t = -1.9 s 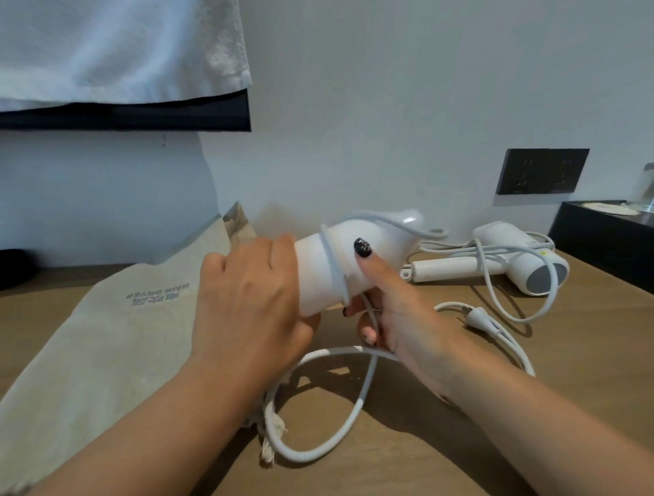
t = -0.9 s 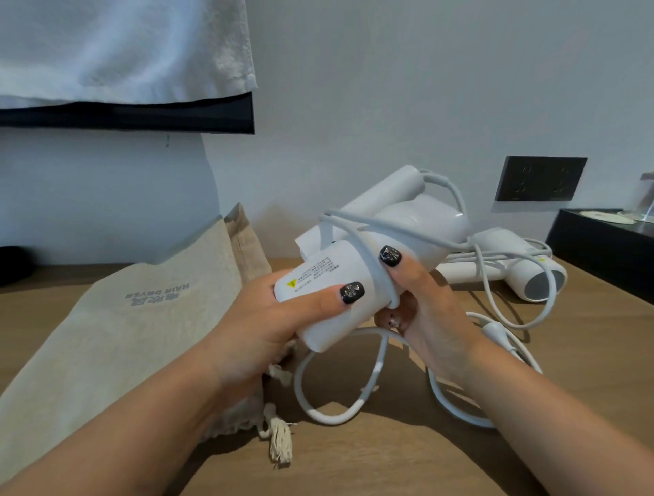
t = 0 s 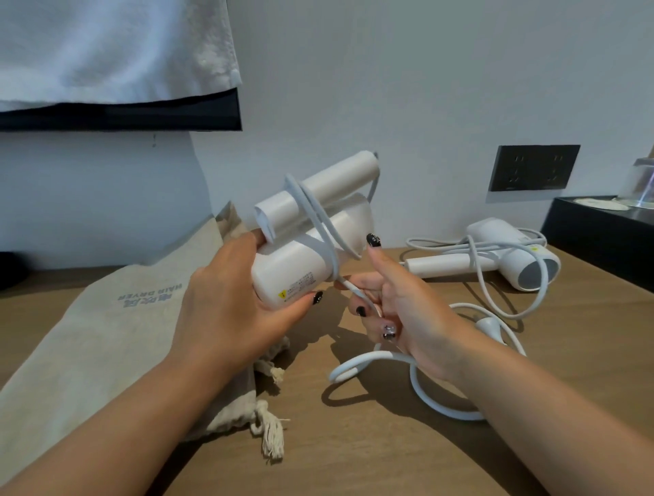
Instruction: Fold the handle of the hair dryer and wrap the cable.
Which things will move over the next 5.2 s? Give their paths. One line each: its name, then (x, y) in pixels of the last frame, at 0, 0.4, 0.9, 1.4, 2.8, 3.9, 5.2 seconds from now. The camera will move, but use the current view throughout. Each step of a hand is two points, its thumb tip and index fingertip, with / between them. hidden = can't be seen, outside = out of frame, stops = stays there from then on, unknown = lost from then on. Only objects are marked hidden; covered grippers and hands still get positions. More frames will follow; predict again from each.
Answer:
white folding hair dryer with cable: (317, 235) (351, 247) (363, 243) (359, 252) (321, 238) (359, 264) (318, 245)
left hand: (318, 302)/(278, 237) (300, 282)/(303, 227) (358, 314)/(284, 219) (344, 313)/(349, 288) (315, 300)/(278, 225) (354, 329)/(323, 254) (322, 309)/(287, 243)
right hand: (366, 248)/(332, 296) (407, 227)/(331, 272) (411, 245)/(354, 252) (416, 263)/(364, 253) (360, 261)/(352, 296) (378, 246)/(365, 273) (344, 281)/(337, 297)

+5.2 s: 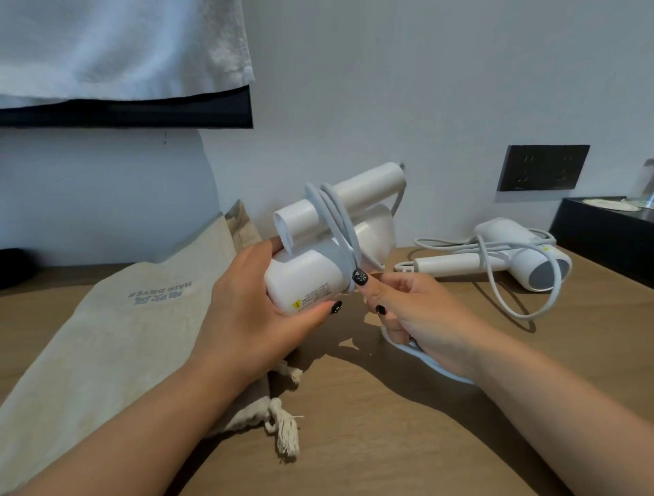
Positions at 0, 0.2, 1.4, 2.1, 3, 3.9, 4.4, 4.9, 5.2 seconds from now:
white folding hair dryer with cable: (332, 243) (340, 248) (370, 264) (334, 236) (356, 264) (363, 268) (366, 261) (354, 280) (372, 262)
left hand: (336, 307)/(300, 241) (310, 298)/(293, 236) (342, 324)/(343, 301) (330, 297)/(295, 227) (345, 313)/(315, 241) (321, 283)/(336, 265) (344, 292)/(309, 256) (318, 308)/(343, 305) (354, 325)/(343, 302)
right hand: (358, 279)/(350, 296) (357, 266)/(350, 296) (340, 312)/(346, 318) (369, 262)/(359, 266) (379, 258)/(356, 283) unknown

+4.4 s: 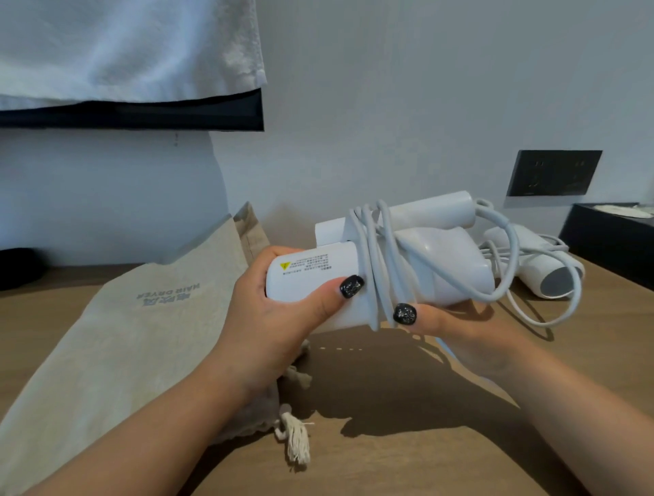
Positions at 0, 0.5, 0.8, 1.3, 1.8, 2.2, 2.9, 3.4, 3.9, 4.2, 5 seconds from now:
white folding hair dryer with cable: (380, 266) (366, 285) (386, 267) (344, 256) (344, 249) (355, 252) (381, 260) (382, 262) (362, 243) (362, 242) (353, 258)
left hand: (359, 298)/(322, 260) (333, 315)/(355, 310) (369, 332)/(354, 307) (351, 320)/(312, 257) (348, 315)/(309, 244) (325, 316)/(306, 254) (351, 319)/(313, 250) (341, 316)/(342, 286) (354, 314)/(326, 233) (354, 312)/(320, 226) (309, 317)/(298, 236)

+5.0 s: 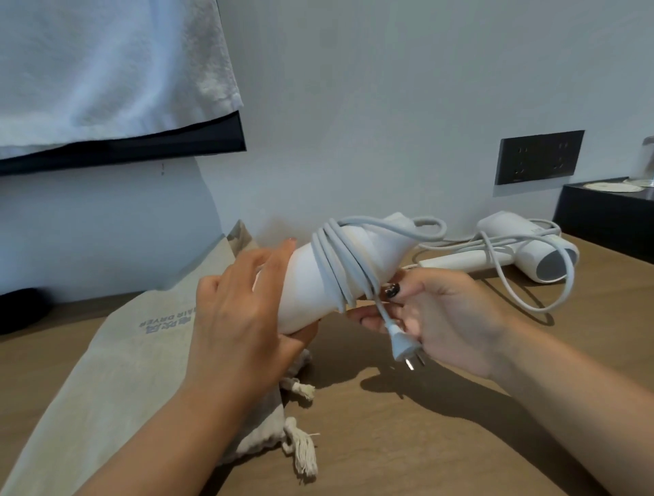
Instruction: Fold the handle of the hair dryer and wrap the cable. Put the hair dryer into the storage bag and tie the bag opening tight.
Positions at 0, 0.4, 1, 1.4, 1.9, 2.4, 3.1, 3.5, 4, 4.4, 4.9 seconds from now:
white folding hair dryer with cable: (342, 266) (351, 290) (379, 274) (390, 292) (395, 295) (405, 282) (521, 222) (464, 210) (346, 272) (360, 270) (365, 276)
beige drawstring storage bag: (138, 368) (138, 368) (138, 368) (138, 368) (151, 357) (182, 284) (351, 356) (339, 361) (331, 387) stops
beige drawstring storage bag: (242, 238) (242, 238) (242, 238) (242, 238) (242, 238) (242, 238) (242, 238) (242, 238) (150, 365) (105, 385) (53, 391)
left hand: (307, 328)/(287, 250) (306, 336)/(318, 269) (355, 359)/(344, 263) (304, 426)/(258, 324) (175, 394)/(204, 373) (180, 177)/(192, 218) (268, 358)/(239, 320) (284, 360)/(256, 326) (299, 383)/(272, 310) (256, 389)/(202, 329) (328, 394)/(316, 344)
right hand: (390, 300)/(353, 285) (378, 265)/(348, 288) (396, 254)/(371, 260) (417, 270)/(387, 276) (422, 274)/(395, 282) (436, 255)/(396, 262) (582, 209)/(519, 219) (524, 194)/(480, 185) (362, 248)/(343, 257) (374, 252)/(372, 258) (381, 258)/(372, 267)

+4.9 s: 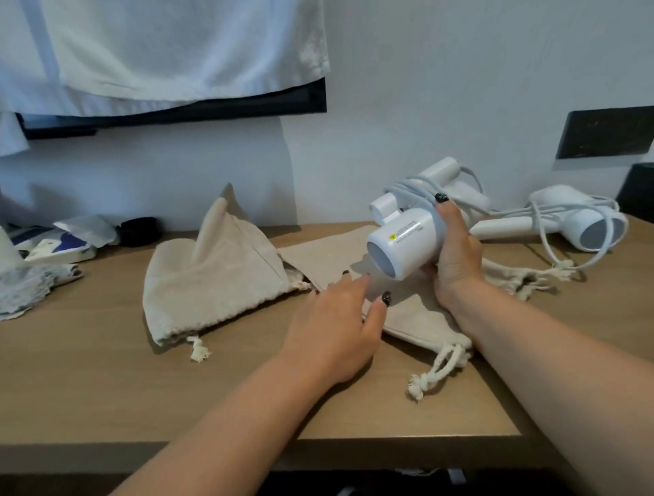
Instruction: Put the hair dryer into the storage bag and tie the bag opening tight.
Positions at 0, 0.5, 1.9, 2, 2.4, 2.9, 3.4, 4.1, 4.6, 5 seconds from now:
white folding hair dryer with cable: (417, 220) (436, 203) hidden hidden hidden (452, 302) (442, 313) (409, 282) (413, 274) (387, 269)
beige drawstring storage bag: (393, 291) (403, 288) (389, 251) (389, 247) (407, 231) (398, 230) (385, 237) (370, 233) (368, 236) (356, 239)
left hand: (382, 293)/(373, 264) (374, 278)/(359, 231) (368, 256)/(366, 250) (369, 244)/(364, 238) (388, 206)/(379, 195) (390, 243)/(395, 229) (371, 272)/(387, 248) (331, 255)/(350, 241) (359, 252)/(383, 235) (333, 270)/(343, 254)
right hand: (433, 203)/(423, 215) (444, 197)/(435, 196) unknown

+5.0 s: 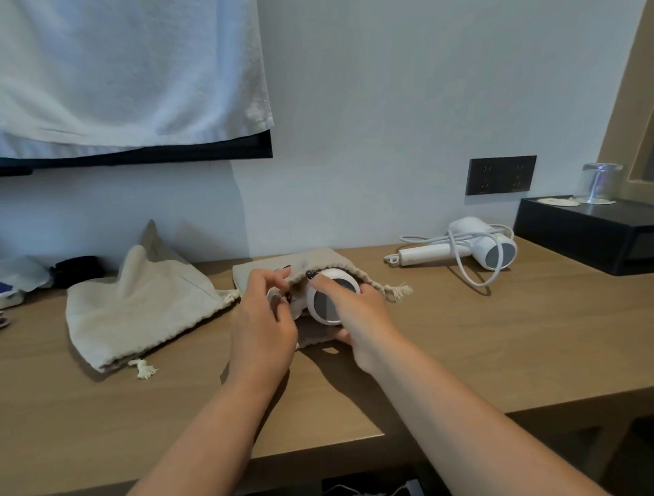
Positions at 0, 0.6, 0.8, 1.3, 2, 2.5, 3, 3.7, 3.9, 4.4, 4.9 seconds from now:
white folding hair dryer with cable: (329, 296) (327, 287) (317, 282) (316, 281) (324, 273) (318, 275) (312, 277) hidden hidden hidden hidden
beige drawstring storage bag: (301, 271) (289, 280) (284, 278) (297, 274) (320, 268) (317, 268) (305, 269) (309, 273) (304, 264) (303, 265) (295, 269)
left hand: (282, 300)/(290, 284) (313, 332)/(321, 332) (312, 334)/(317, 326) (307, 309)/(290, 274) (317, 271)/(320, 239) (300, 282)/(292, 234) (254, 303)/(255, 313) (267, 302)/(254, 333) (237, 279)/(245, 309) (211, 272)/(201, 309) (233, 274)/(249, 286)
right hand: (308, 274)/(333, 282) (308, 272)/(330, 284) (298, 269)/(313, 280) (354, 291)/(360, 264) (371, 275)/(358, 274) (363, 282)/(356, 272) (369, 293)/(361, 280) (386, 278)/(384, 285) (395, 262)/(384, 274) (418, 262)/(410, 272) (329, 277)/(331, 256)

